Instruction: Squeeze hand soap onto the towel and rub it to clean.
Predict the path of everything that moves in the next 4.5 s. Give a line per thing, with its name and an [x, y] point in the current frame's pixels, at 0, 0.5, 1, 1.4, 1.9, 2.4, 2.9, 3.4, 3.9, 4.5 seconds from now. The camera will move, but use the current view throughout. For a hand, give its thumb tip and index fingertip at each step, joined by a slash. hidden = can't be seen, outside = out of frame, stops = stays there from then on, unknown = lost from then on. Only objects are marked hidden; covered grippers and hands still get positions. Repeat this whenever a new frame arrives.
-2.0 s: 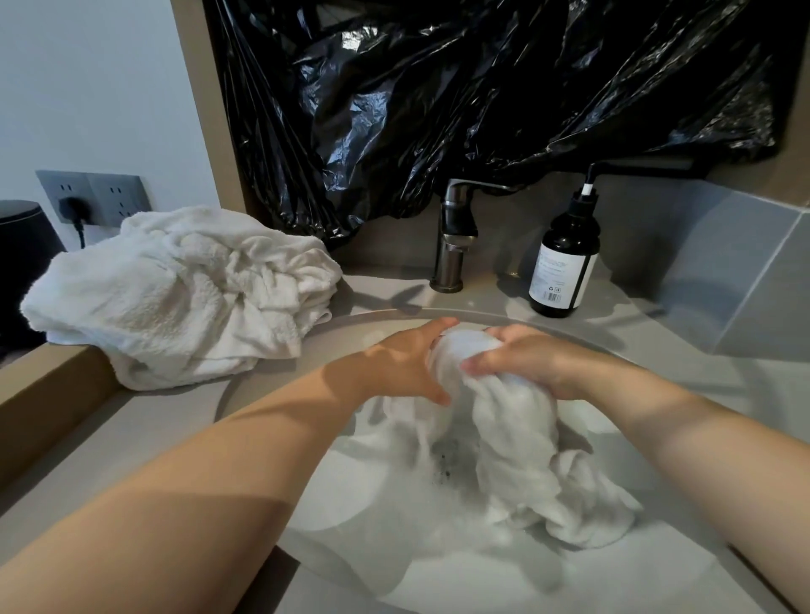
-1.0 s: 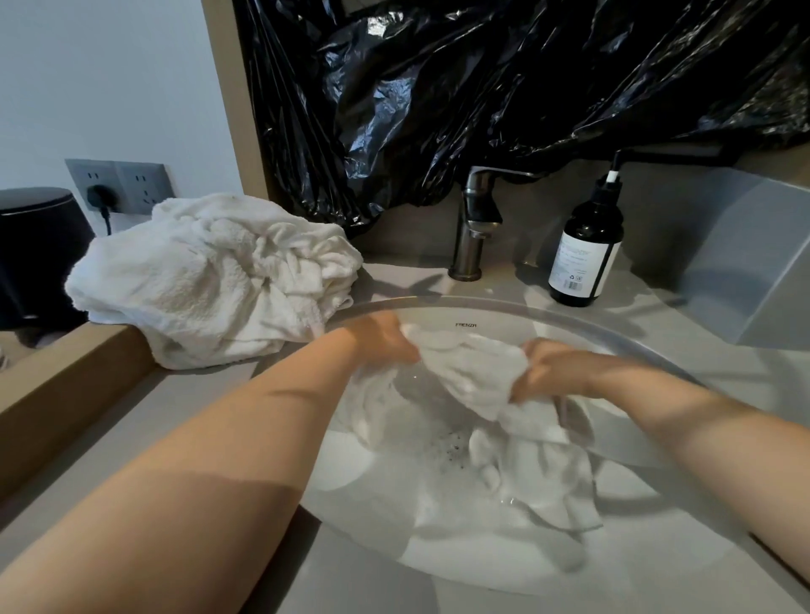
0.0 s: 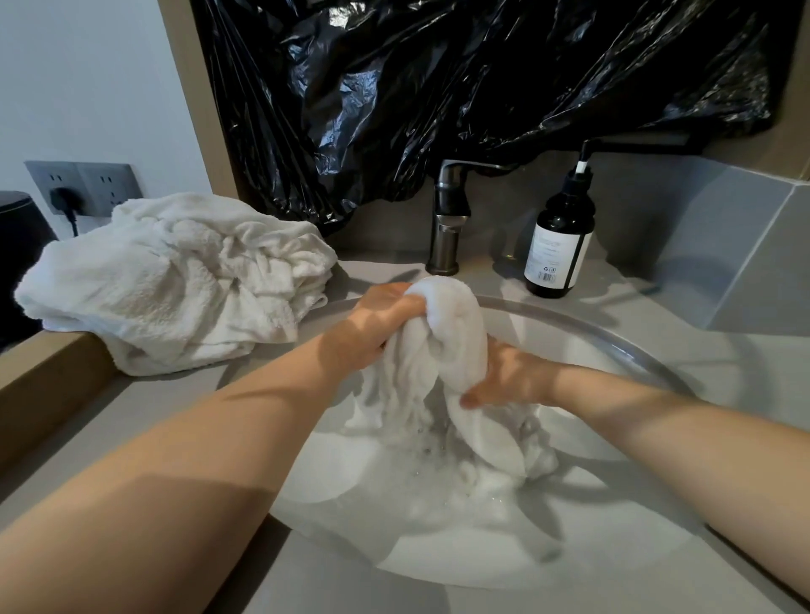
wet white towel: [443, 380] [481, 388] [498, 335] [484, 359] [433, 349] [448, 407] [456, 457] [441, 385] [429, 446] [432, 425]
left hand: [431, 316]/[440, 314] [440, 367]/[441, 309] [546, 357]/[505, 271] [502, 364]/[490, 339] [439, 325]/[436, 316] [468, 392]/[472, 354] [416, 477]/[453, 404] [428, 351]/[435, 353] [403, 426]/[424, 387] [416, 397]/[419, 383]
right hand: [460, 407]/[454, 353] [496, 307]/[488, 292] [506, 230]/[506, 227] [527, 257]/[508, 248] [486, 287]/[479, 290] [525, 342]/[516, 342] [506, 466]/[470, 420] [480, 312]/[484, 325] [485, 401]/[511, 414] [484, 414]/[479, 390]

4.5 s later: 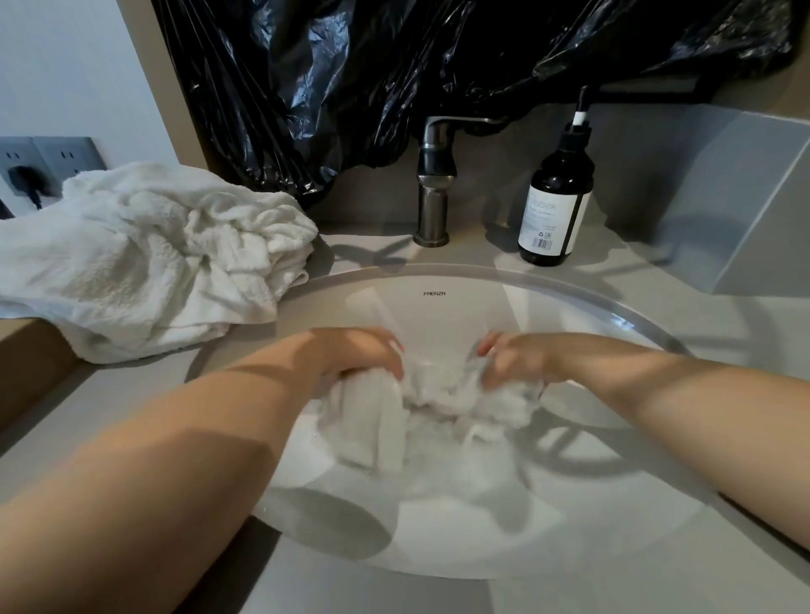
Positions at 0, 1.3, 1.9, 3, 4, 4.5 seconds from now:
wet white towel: [424, 403] [446, 407] [430, 380] [442, 408] [436, 338] [429, 412]
left hand: [407, 374]/[410, 360] [401, 426]/[431, 371] [436, 324]/[438, 341] [365, 336]/[374, 338] [411, 266]/[413, 303] [409, 367]/[406, 356]
right hand: [478, 389]/[473, 365] [510, 423]/[484, 396] [455, 309]/[463, 309] [543, 392]/[499, 368] [467, 278]/[476, 284] [476, 385]/[480, 372]

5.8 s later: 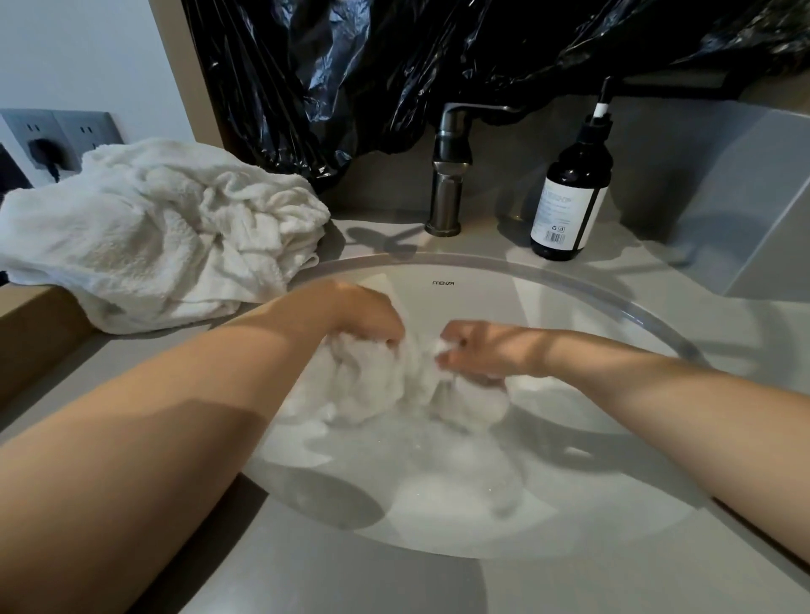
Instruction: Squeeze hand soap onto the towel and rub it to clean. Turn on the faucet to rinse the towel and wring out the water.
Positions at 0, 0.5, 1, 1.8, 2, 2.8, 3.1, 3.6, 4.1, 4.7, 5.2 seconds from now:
wet white towel: [399, 380] [402, 451] [398, 454] [392, 457] [393, 456] [389, 398] [447, 333] [439, 376] [446, 364] [471, 377] [407, 359]
left hand: [392, 341]/[380, 346] [395, 439]/[396, 423] [381, 432]/[385, 429] [383, 426]/[385, 424] [385, 433]/[387, 418] [399, 384]/[391, 369] [435, 291]/[437, 303] [431, 377]/[438, 324] [453, 319]/[463, 295] [476, 364]/[486, 300] [405, 305]/[414, 297]
right hand: [432, 359]/[434, 346] [462, 384]/[442, 385] [454, 412]/[451, 416] [438, 399]/[452, 407] [445, 386]/[458, 388] [448, 369]/[448, 373] [484, 250]/[493, 264] [499, 319]/[487, 309] [512, 334]/[516, 332] [499, 265]/[492, 264] [512, 165]/[501, 149]

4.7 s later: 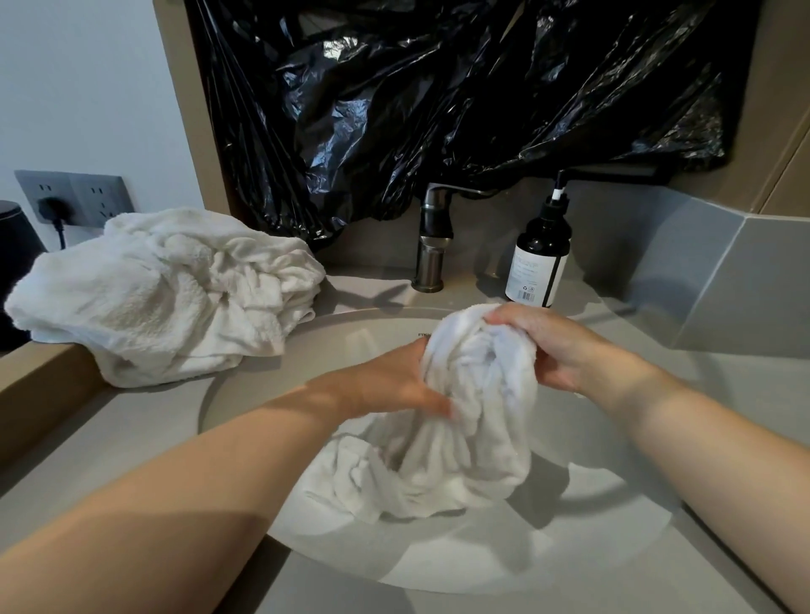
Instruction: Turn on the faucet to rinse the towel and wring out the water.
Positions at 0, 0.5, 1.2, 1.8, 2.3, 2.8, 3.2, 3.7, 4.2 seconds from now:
wet white towel: [456, 424] [397, 407] [402, 409] [428, 420] [415, 424] [416, 425] [428, 423] [413, 411] [420, 410]
left hand: [460, 413]/[468, 352] [395, 357]/[403, 349] [415, 352]/[426, 336] [415, 302]/[436, 320] [419, 315]/[429, 326] [425, 324]/[437, 340] [434, 356]/[430, 348] [369, 310]/[382, 318] [428, 316]/[441, 333]
right hand: [478, 322]/[472, 321] [487, 239]/[477, 226] [489, 291]/[475, 280] [438, 296]/[441, 314] [443, 311]/[432, 319] [451, 299]/[433, 331] [440, 313]/[434, 334] [456, 361]/[450, 386] [461, 286]/[464, 318]

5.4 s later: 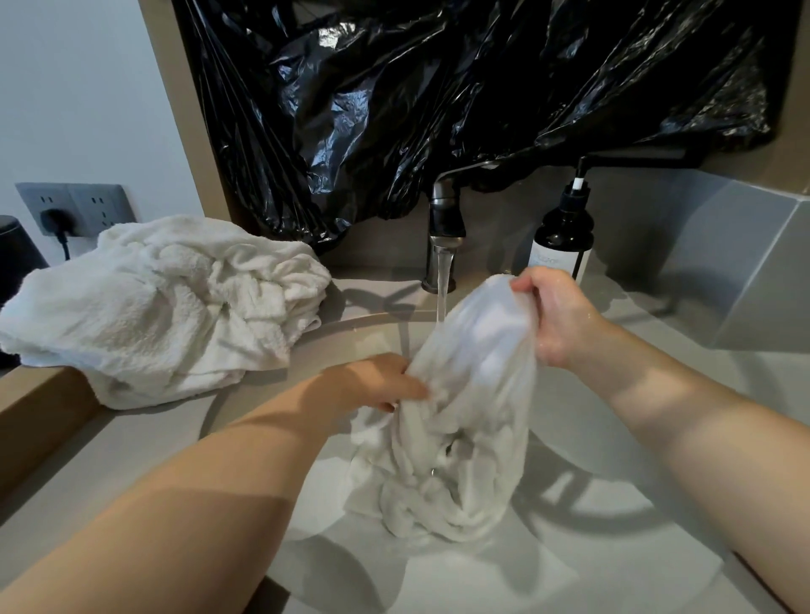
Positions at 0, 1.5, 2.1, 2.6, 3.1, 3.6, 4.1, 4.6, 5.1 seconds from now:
wet white towel: [462, 418] [448, 436] [467, 414] [449, 429] [448, 437] [442, 430] [460, 413] [461, 443] [455, 426]
left hand: [427, 393]/[426, 389] [442, 315]/[456, 334] [450, 399]/[442, 386] [432, 312]/[452, 327] [429, 322]/[451, 338] [425, 308]/[418, 328] [427, 391]/[415, 386] [432, 383]/[447, 365] [385, 339]/[368, 361]
right hand: [500, 286]/[477, 293] [484, 395]/[448, 365] [484, 324]/[501, 317] [438, 301]/[439, 325] [457, 314]/[447, 337] [422, 361]/[438, 352] [501, 302]/[478, 294] [471, 414]/[444, 391] [495, 346]/[526, 348]

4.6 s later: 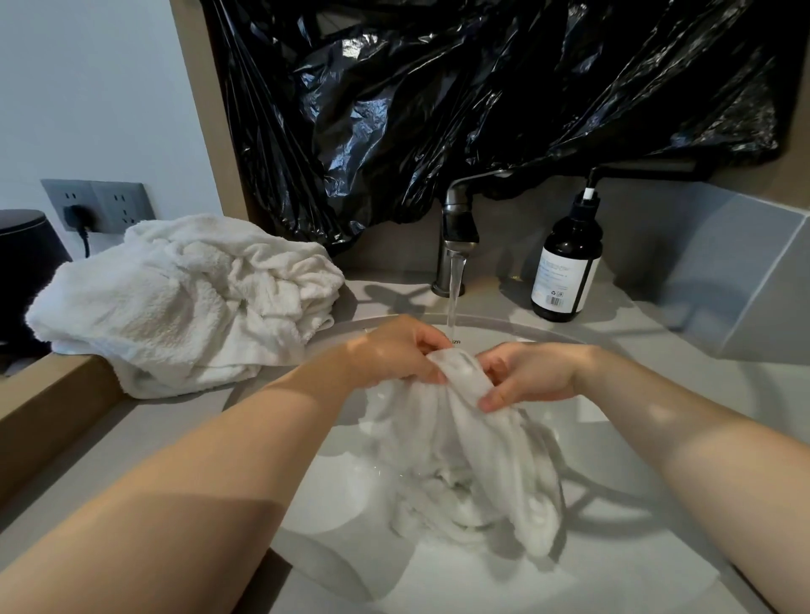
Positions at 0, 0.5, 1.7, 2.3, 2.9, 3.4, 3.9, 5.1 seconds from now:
wet white towel: [468, 443] [461, 427] [482, 428] [489, 452] [512, 335] [521, 308] [463, 356] [501, 373]
left hand: [440, 384]/[456, 366] [394, 340]/[377, 361] [366, 301]/[374, 311] [476, 357]/[483, 351] [553, 388]/[507, 335] [504, 439]/[503, 409] [495, 303]/[471, 290] [479, 278]/[492, 270]
right hand: [478, 416]/[452, 392] [502, 350]/[534, 352] [544, 441]/[564, 435] [467, 406]/[472, 393] [568, 153]/[543, 156] [620, 86]/[631, 68] [570, 259]/[579, 264] [546, 239]/[531, 228]

